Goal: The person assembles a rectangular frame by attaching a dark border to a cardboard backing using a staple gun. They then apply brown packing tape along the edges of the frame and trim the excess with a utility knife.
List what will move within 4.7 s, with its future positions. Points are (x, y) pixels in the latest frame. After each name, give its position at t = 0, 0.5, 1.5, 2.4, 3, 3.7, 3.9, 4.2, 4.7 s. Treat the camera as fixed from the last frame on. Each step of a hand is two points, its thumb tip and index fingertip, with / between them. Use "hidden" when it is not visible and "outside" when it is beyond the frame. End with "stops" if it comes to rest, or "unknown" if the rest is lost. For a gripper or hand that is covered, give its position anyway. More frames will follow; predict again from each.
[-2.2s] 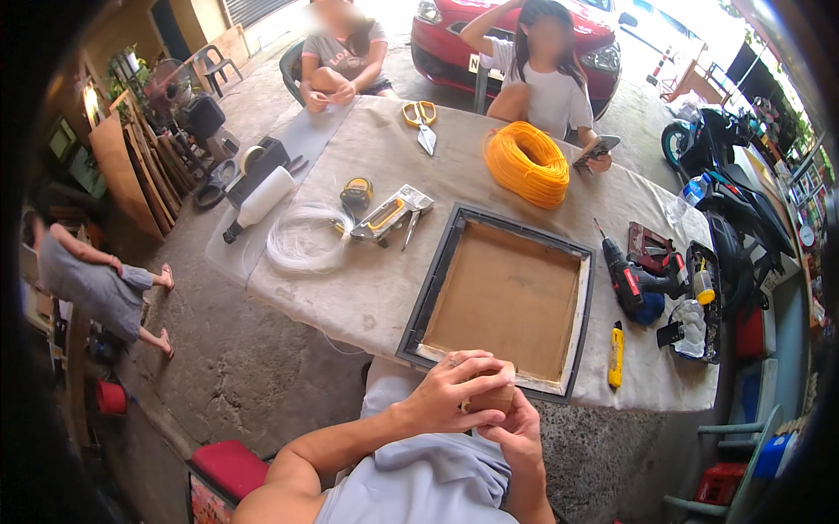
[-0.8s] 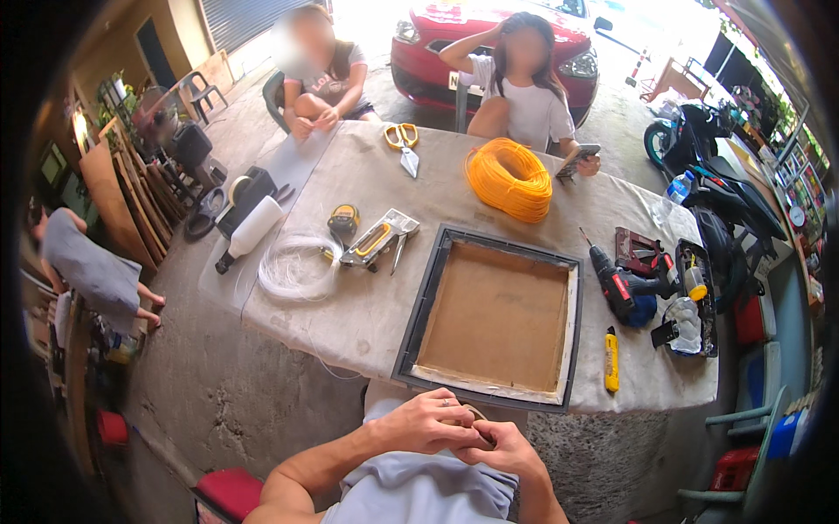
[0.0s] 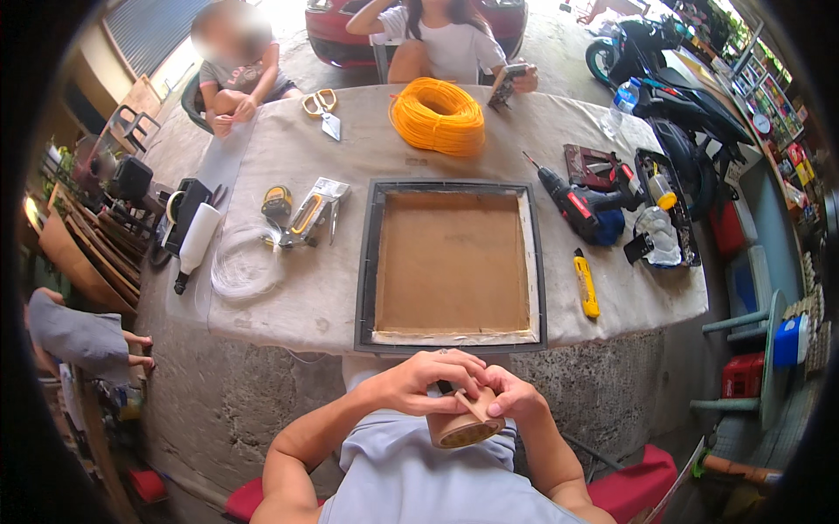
brown packing tape roll: (464, 419) (485, 379) (538, 247) (542, 236) (542, 235) (538, 239) (534, 245) (535, 243) (539, 313)
left hand: (462, 411)/(476, 394) (477, 338)/(475, 341) (515, 193)/(506, 191) (515, 191)/(507, 188) (515, 188)/(498, 178) (505, 183)/(499, 182) (528, 179)/(509, 187) (532, 184)/(516, 192) (528, 176)/(511, 178)
right hand: (493, 411)/(463, 397) (467, 414)/(490, 397) (539, 247)/(533, 243) (543, 236)/(534, 233) (543, 234)/(534, 233) (538, 237)/(528, 242) (533, 247)/(526, 260) (531, 257)/(528, 262) (532, 323)/(538, 328)

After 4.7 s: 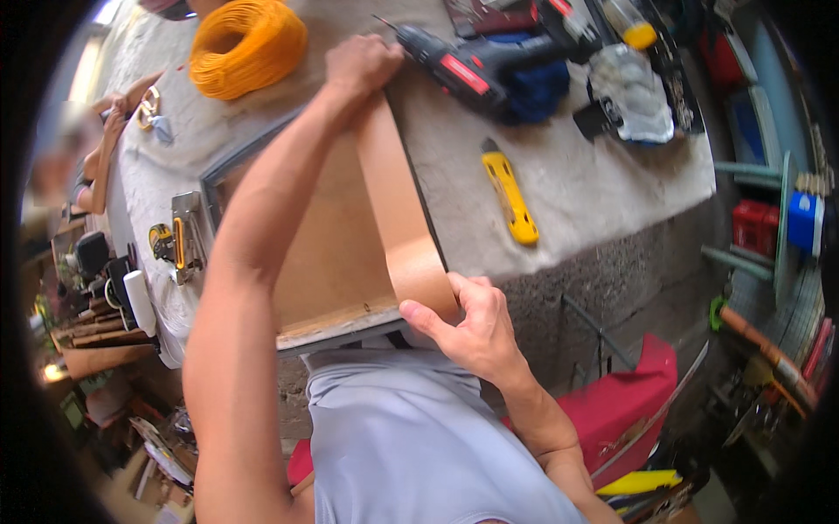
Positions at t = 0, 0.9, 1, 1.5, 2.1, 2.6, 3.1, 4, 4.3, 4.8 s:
brown packing tape roll: (422, 282) (438, 350) (438, 350) (437, 350) (450, 346) (451, 349) (454, 339) (482, 313) (462, 330) (462, 330)
left hand: (390, 47)/(373, 57) (386, 31)/(368, 42) (385, 32)/(366, 42) (390, 32)/(373, 41) (394, 51)/(377, 53) (508, 288)/(499, 228) (510, 304)/(513, 241) (486, 285)/(468, 255) (479, 276)/(461, 243) (483, 280)/(465, 250)
right hand: (406, 312)/(430, 298) (441, 330)/(457, 356) (443, 329)/(458, 356) (441, 326)/(454, 350) (446, 315)/(456, 337) (454, 308)/(460, 301) (459, 298)/(469, 289) (511, 251)/(516, 235) (481, 263)/(493, 252) (487, 266)/(498, 260)

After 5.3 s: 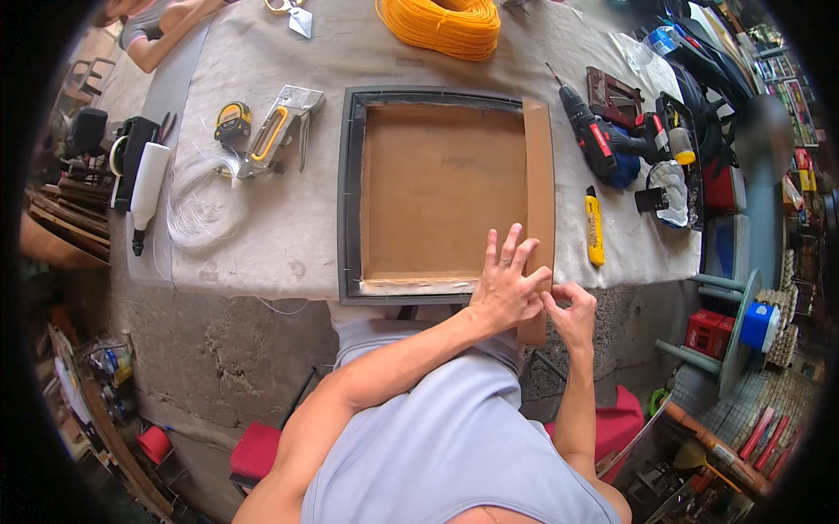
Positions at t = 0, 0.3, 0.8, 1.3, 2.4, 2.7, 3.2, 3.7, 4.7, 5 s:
yellow utility knife: (594, 228) (594, 228) (603, 231) (605, 223) (580, 258) (575, 282) (575, 301) (579, 296) stops
left hand: (537, 300)/(544, 274) (543, 299)/(542, 279) (543, 297)/(536, 294) (543, 297)/(532, 294) (519, 329)/(518, 318) (524, 317)/(503, 318) (531, 306)/(519, 309) (532, 304)/(528, 296) (531, 307)/(521, 304) (530, 305)/(520, 300)
right hand: (545, 295)/(553, 291) (562, 285)/(567, 292) (599, 244)/(603, 217) (603, 240)/(597, 220) (572, 275)/(578, 235) (576, 300)/(573, 269) (556, 303)/(547, 287) (558, 304)/(549, 292) (565, 304)/(551, 291) (570, 303)/(555, 293)

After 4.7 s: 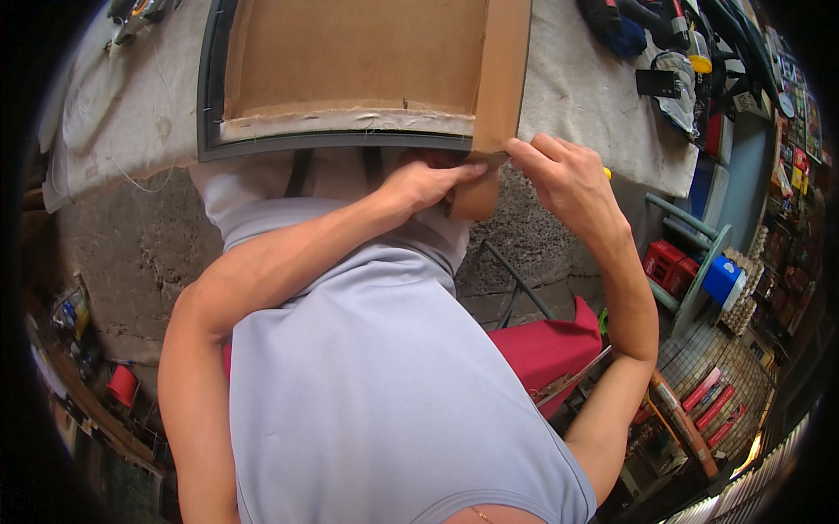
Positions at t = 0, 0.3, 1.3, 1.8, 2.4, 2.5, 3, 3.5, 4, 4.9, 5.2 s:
brown packing tape roll: (475, 194) (474, 194) (474, 194) (474, 193) (515, 243) (523, 283) (177, 123) (153, 140) (166, 108) (185, 43) (163, 58)
yellow utility knife: (557, 162) (561, 164) (576, 169) (582, 171) (543, 123) (545, 141) (543, 142) (545, 135) (541, 144) (584, 96) (581, 97)
left hand: (484, 168)/(471, 166) (483, 166)/(469, 161) (483, 166)/(475, 155) (486, 167)/(466, 169) (524, 222)/(506, 242) (550, 266)/(523, 275) (221, 151)/(216, 129) (180, 151)/(184, 143) (211, 123)/(194, 128) (228, 64)/(203, 38) unknown
right hand: (534, 170)/(515, 147) (540, 170)/(521, 151) (552, 172)/(538, 154) (562, 168)/(558, 148) (498, 122)/(514, 93) (513, 133)/(526, 115) (494, 127)/(531, 95) (504, 131)/(539, 93) (518, 131)/(541, 106) (570, 97)/(596, 84) (574, 90)/(600, 91)

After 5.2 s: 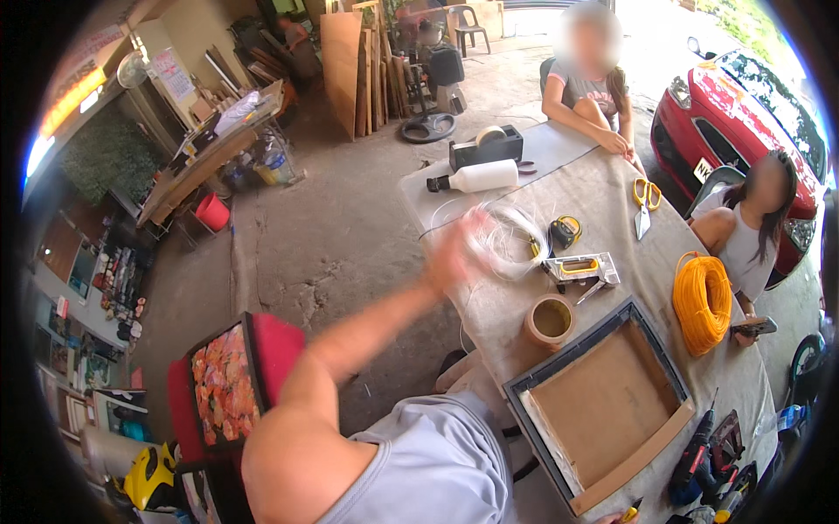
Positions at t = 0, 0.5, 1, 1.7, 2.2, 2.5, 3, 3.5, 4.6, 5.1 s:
brown packing tape roll: (549, 322) (549, 322) (549, 322) (549, 322) (549, 315) (528, 305) stops
dark picture frame with brown backing: (603, 403) (603, 403) (603, 403) (603, 403) (603, 403) (603, 403) (601, 404) (609, 401) (600, 420) (596, 420)
yellow utility knife: (629, 512) outside (626, 518) (624, 519) (628, 518) (644, 499) (639, 508) stops
left hand: (488, 254)/(482, 218) (280, 50)/(275, 36) (523, 339)/(530, 302) (528, 341)/(534, 314) (544, 331)/(522, 321) (535, 323)/(509, 316) (564, 360)/(553, 335) (584, 320)/(590, 293) (502, 382)/(504, 357) (514, 394)/(510, 376)
right hand: (630, 510)/(642, 517) outside (626, 510)/(640, 512) (619, 511)/(637, 512) (623, 513)/(641, 514) (639, 494)/(657, 492) (656, 445)/(653, 450) (616, 492)/(613, 482) (572, 510)/(586, 509) (579, 510)/(587, 510)

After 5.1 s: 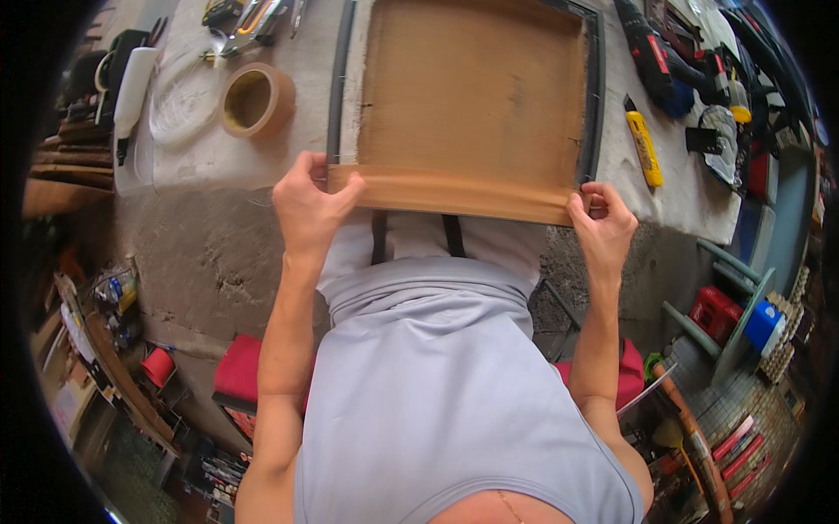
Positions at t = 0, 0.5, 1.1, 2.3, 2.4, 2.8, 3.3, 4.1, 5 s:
yellow utility knife: (642, 144) (642, 144) (642, 144) (642, 144) (642, 144) (642, 144) (642, 144) (643, 127) (587, 257)
left hand: (354, 173)/(330, 164) (345, 159)/(323, 164) (464, 238)/(474, 182) (366, 205)/(361, 181) (367, 206)/(365, 180) (367, 206)/(366, 179) (361, 201)/(360, 178) (503, 170)/(504, 148) (554, 191)/(542, 187)
right hand: (578, 198)/(587, 190) (576, 188)/(584, 189) (476, 229)/(496, 187) (562, 210)/(564, 201) (560, 210)/(561, 200) (518, 205)/(523, 192) (402, 202)/(404, 183) (639, 142)/(649, 123) (578, 270)/(598, 237)

